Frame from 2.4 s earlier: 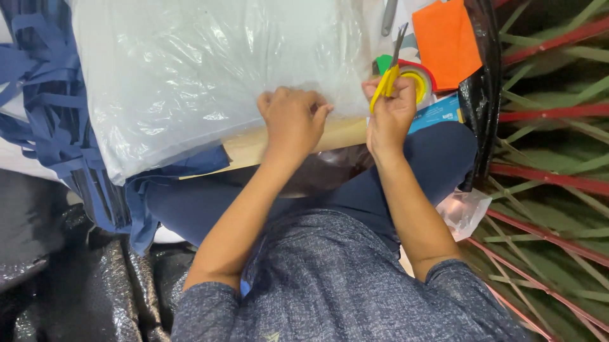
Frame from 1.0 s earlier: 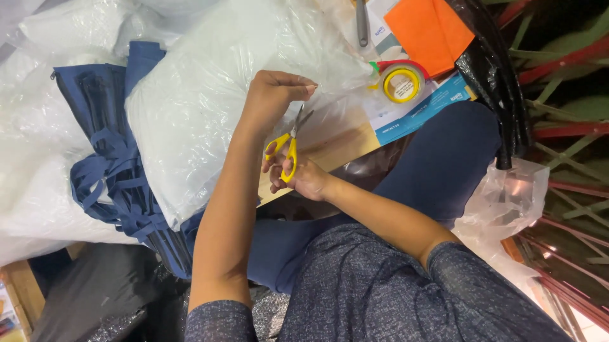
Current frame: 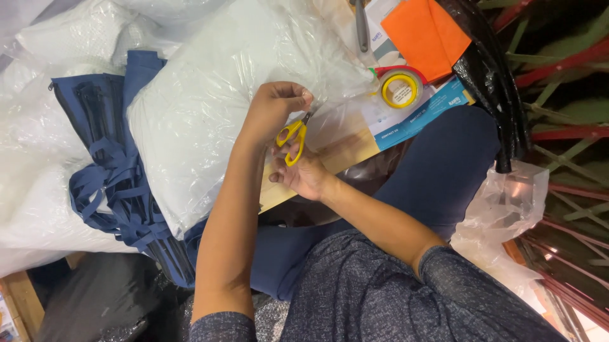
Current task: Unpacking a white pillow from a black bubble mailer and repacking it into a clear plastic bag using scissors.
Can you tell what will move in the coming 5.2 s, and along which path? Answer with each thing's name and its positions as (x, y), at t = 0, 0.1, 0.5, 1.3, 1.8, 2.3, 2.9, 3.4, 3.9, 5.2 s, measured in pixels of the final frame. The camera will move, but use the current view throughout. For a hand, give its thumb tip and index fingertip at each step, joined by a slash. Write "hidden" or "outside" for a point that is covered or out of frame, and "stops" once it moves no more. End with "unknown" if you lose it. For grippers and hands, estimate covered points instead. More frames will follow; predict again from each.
yellow-handled scissors: (300, 130) (302, 129) (304, 129) (320, 123) (333, 124) (343, 110) (353, 125) (382, 54) (441, 77) (398, 17)
white pillow: (233, 105) (233, 105) (233, 105) (233, 105) (233, 105) (233, 105) (233, 105) (233, 105) (234, 118) (240, 125)
clear plastic bag: (243, 106) (243, 106) (244, 106) (241, 106) (245, 104) (249, 104) (252, 101) (245, 107) (255, 116) (249, 123)
left hand: (309, 98)/(311, 97) (310, 102)/(312, 103) (312, 108)/(314, 107) (306, 93)/(307, 95) (339, 74)/(344, 71) (342, 68)/(344, 67) (346, 49)/(351, 43) (356, 81)/(357, 47) (318, 91)/(314, 88) (331, 99)/(301, 67)
right hand: (297, 138)/(281, 138) (302, 136)/(281, 137) (303, 137)/(283, 144) (327, 131)/(300, 138) (333, 142)/(309, 141) (337, 129)/(318, 129) (353, 139)/(332, 148) (367, 73)/(391, 46) (410, 87)/(441, 76) (398, 50)/(414, 35)

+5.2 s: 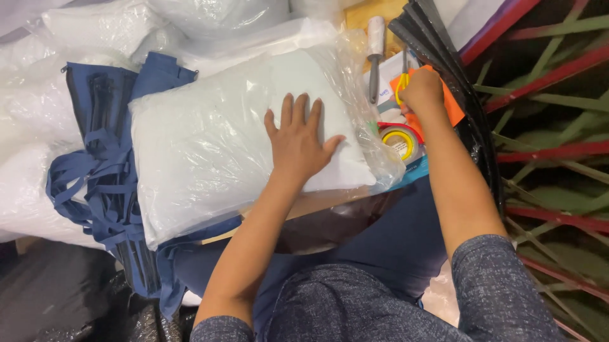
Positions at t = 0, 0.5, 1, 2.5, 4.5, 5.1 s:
yellow-handled scissors: (403, 80) (402, 84) (375, 86) stops
white pillow: (249, 143) (244, 146) (225, 147) (329, 125) (249, 116) (231, 125)
clear plastic bag: (259, 143) (255, 144) (240, 141) (244, 119) hidden (165, 203)
left hand: (340, 136)/(318, 103) (331, 137)/(323, 122) (304, 119)/(294, 111) (234, 160)/(253, 151) unknown
right hand: (394, 105)/(409, 97) (405, 87)/(404, 95) (330, 52)/(328, 45) (418, 130)/(415, 114) (327, 53)/(334, 43) (232, 195)/(207, 149)

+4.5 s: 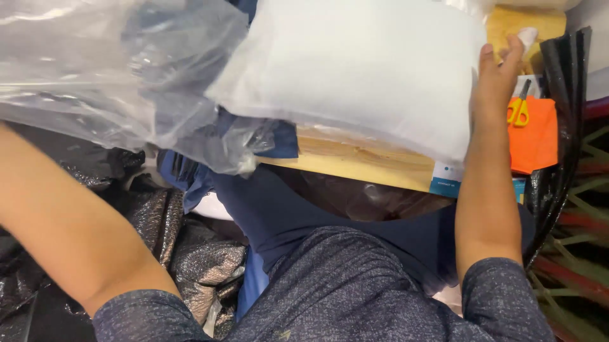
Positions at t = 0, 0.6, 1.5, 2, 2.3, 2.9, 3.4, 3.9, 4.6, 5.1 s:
white pillow: (360, 68) (375, 66) stops
clear plastic bag: hidden (271, 106) (281, 154) (304, 164) (316, 181) (335, 161) (344, 171) (371, 171) (360, 210) (371, 200)
right hand: (487, 51)/(499, 44) (324, 135)/(345, 78) (312, 161)/(335, 129) (316, 205)/(341, 174) (329, 192)/(356, 132) (372, 161)/(381, 159) (337, 202)/(353, 163) (387, 175)/(401, 169) (361, 216)/(363, 190) (350, 222)/(365, 190)

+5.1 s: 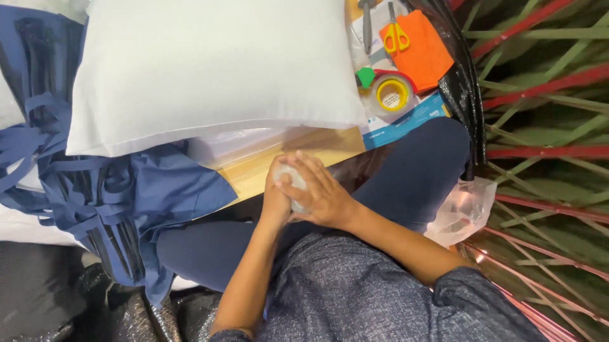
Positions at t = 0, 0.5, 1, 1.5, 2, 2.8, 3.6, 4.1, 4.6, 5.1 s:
white pillow: (214, 62) (214, 62) (214, 62) (211, 57) (190, 62) (220, 81) (236, 82) (225, 94) (204, 98) (198, 110)
clear plastic bag: (293, 186) (406, 174) hidden hidden hidden hidden hidden hidden hidden hidden
lint roller with gray handle: (366, 14) (366, 14) (366, 14) (366, 14) (366, 14) outside (257, 127) (367, 27) (231, 146) (294, 10)
left hand: (290, 172)/(294, 161) (309, 167)/(304, 129) (208, 195)/(187, 178) (122, 138)/(122, 149) (103, 144)/(81, 143) (159, 195)/(141, 196) (198, 161)/(166, 163) (198, 173)/(186, 167) (223, 193)/(194, 195) (166, 194)/(155, 184)
right hand: (286, 218)/(277, 184) (397, 185)/(412, 161) (462, 208)/(497, 194) (334, 69)/(360, 47) (326, 81)/(330, 57) (347, 26)/(363, 12) (283, 139)/(284, 130) (369, 54)/(370, 52) (268, 146)/(264, 135) (313, 53)/(314, 33)

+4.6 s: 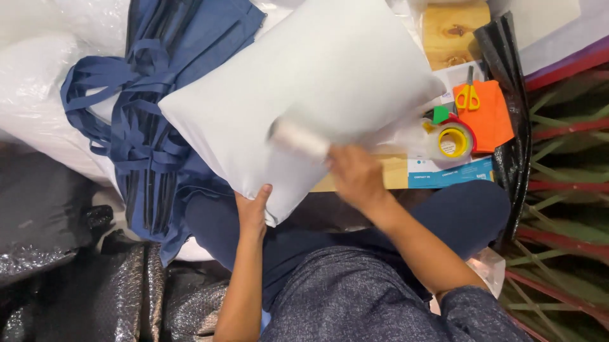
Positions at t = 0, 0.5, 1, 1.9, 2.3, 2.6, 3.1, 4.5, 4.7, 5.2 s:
white pillow: (300, 95) (296, 104) (290, 101) (301, 108) (294, 100) (302, 101) (309, 104) (248, 51) (268, 55) (291, 55)
lint roller with gray handle: (312, 145) (418, 50) (382, 24) (233, 62) (398, 3) (360, 129) (293, 221) outside (385, 3) outside
left hand: (275, 185)/(244, 176) (230, 166)/(218, 154) (242, 161)/(219, 153) (244, 164)/(219, 159) (243, 160)/(216, 158) (238, 159)/(217, 158) (233, 148)/(218, 151) (194, 122)/(126, 84) (228, 121)/(185, 96) (239, 137)/(199, 115)
right hand: (338, 158)/(340, 147) (414, 92)/(423, 76) (388, 58)/(387, 49) (284, 74)/(273, 63) (402, 14)/(406, 9) (380, 144)/(382, 130) (321, 219)/(319, 208) (409, 3)/outside (367, 35)/(377, 21) outside

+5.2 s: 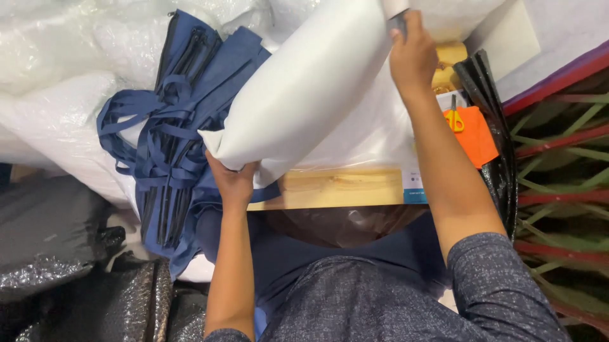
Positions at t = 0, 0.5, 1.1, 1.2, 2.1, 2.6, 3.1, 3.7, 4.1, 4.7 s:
white pillow: (304, 90) (325, 108) (301, 127) (294, 127) (297, 125) (297, 126) (300, 127) (298, 127) (295, 133) (315, 124)
lint roller with gray handle: (397, 13) (470, 6) (454, 67) (432, 78) (348, 128) (380, 120) (342, 141) (263, 118) (359, 38) (243, 139)
left hand: (256, 159)/(222, 139) (255, 205)/(233, 185) (250, 199)/(211, 180) (249, 193)/(209, 179) (232, 190)/(238, 186) (232, 188)/(238, 186) (224, 193)/(237, 183) (239, 181)/(221, 180) (232, 174)/(218, 169) (263, 187)/(246, 179)
right hand: (394, 36)/(401, 21) (447, 21)/(454, 21) (419, 90)/(436, 77) (409, 98)/(420, 91) (362, 150)/(365, 145) (378, 143)/(379, 138) (353, 164)/(352, 157) (296, 129)/(289, 124) (364, 55)/(370, 46) (291, 123)/(279, 115)

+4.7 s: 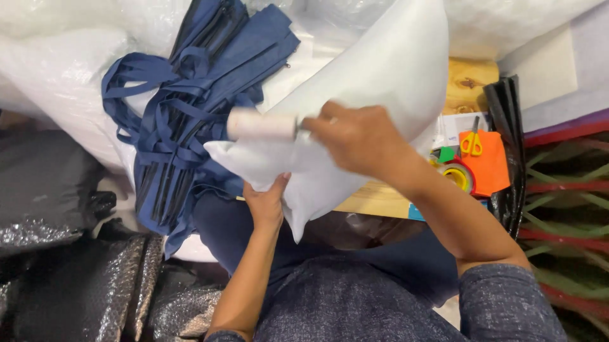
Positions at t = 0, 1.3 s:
white pillow: (347, 119) (323, 120)
lint roller with gray handle: (278, 125) (374, 146)
left hand: (284, 176)/(267, 164) (233, 182)/(238, 179)
right hand: (331, 116)/(320, 106) (377, 170)/(378, 163)

